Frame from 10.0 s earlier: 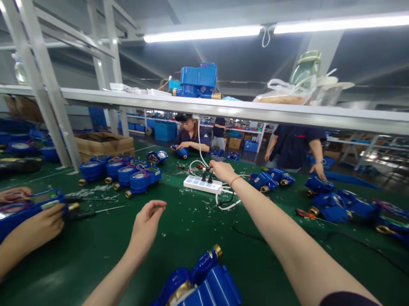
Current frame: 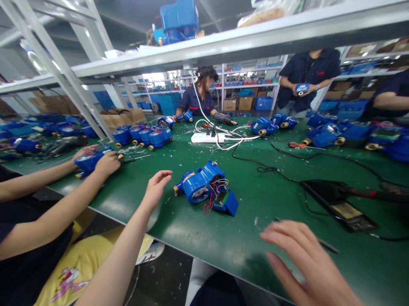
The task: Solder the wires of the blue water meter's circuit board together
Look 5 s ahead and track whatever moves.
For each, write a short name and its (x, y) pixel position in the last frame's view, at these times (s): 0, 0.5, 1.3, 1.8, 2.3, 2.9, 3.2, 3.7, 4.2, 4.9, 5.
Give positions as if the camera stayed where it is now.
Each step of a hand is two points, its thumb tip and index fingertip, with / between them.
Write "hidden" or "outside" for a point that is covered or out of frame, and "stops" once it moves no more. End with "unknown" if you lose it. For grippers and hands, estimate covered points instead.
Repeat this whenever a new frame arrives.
blue water meter: (201, 184) (201, 183) (207, 190) (211, 185) (208, 184) (211, 183) (211, 186) (200, 195) stops
circuit board in blue cover: (226, 202) (229, 198) (240, 206) (236, 203) (236, 202) (236, 201) (235, 200) (234, 199) (229, 198) (225, 196) (227, 195)
left hand: (174, 174)/(173, 174) (196, 197)/(189, 174) (200, 204)/(196, 183) (207, 200)/(212, 196) (224, 197)/(225, 198) (217, 195)/(220, 198) (216, 195)/(218, 197) (212, 200)/(214, 202) (207, 196)/(210, 196) (208, 194)/(212, 194) (208, 194)/(212, 192)
right hand: (260, 242)/(250, 227) (233, 203)/(231, 185) (247, 210)/(231, 195) (247, 208)/(235, 195) (244, 203)/(234, 195) (247, 202)/(233, 192) (245, 199)/(231, 189) (246, 199)/(233, 185) (238, 219)/(230, 214) (223, 207)/(220, 210) (234, 194)/(230, 195)

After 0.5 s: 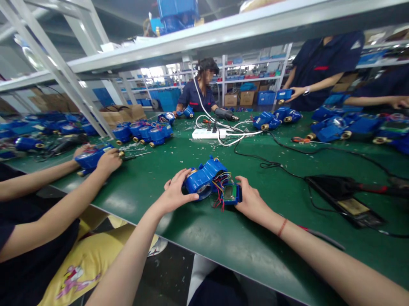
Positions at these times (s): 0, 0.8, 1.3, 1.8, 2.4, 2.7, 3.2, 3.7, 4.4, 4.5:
blue water meter: (203, 179) (208, 186) (213, 182) (210, 181) (212, 180) (213, 182) (202, 191) stops
circuit board in blue cover: (231, 195) (242, 202) (238, 200) (238, 199) (238, 197) (237, 196) (236, 195) (232, 195) (227, 193) (229, 192)
left hand: (198, 194)/(190, 170) (202, 201)/(197, 180) (209, 197)/(214, 193) (226, 194)/(227, 195) (219, 191)/(222, 194) (217, 192)/(219, 194) (214, 197)/(216, 198) (208, 193)/(212, 193) (210, 191)/(214, 190) (210, 191)/(214, 189)
right hand: (235, 200)/(233, 182) (250, 207)/(233, 191) (249, 204)/(237, 192) (246, 199)/(236, 191) (249, 198)/(235, 188) (247, 196)/(233, 186) (249, 196)/(234, 181) (240, 216)/(233, 211) (226, 204)/(223, 207) (237, 190)/(232, 192)

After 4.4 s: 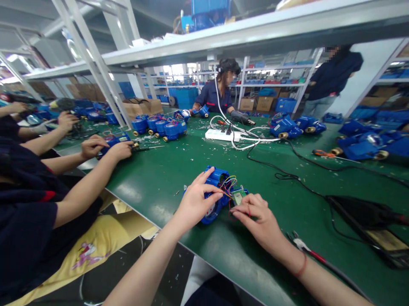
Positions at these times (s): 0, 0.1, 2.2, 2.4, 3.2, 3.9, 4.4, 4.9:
circuit board in blue cover: (238, 199) (241, 199) (246, 197) (243, 201) (245, 203) (245, 205) (242, 203) (241, 194)
right hand: (235, 210)/(231, 213) (249, 198)/(244, 199) (255, 197)/(250, 201) (249, 211)/(246, 211) (251, 222)/(246, 219) (244, 239)/(241, 238) (235, 244)/(232, 239) (248, 224)/(244, 226)

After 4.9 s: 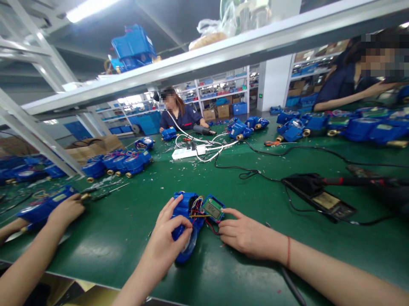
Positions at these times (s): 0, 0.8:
blue water meter: (187, 224) (155, 227)
circuit board in blue cover: (213, 209) (181, 206)
left hand: (185, 226)/(188, 229) (150, 212)/(147, 215)
right hand: (226, 240)/(224, 243) (176, 228)/(169, 237)

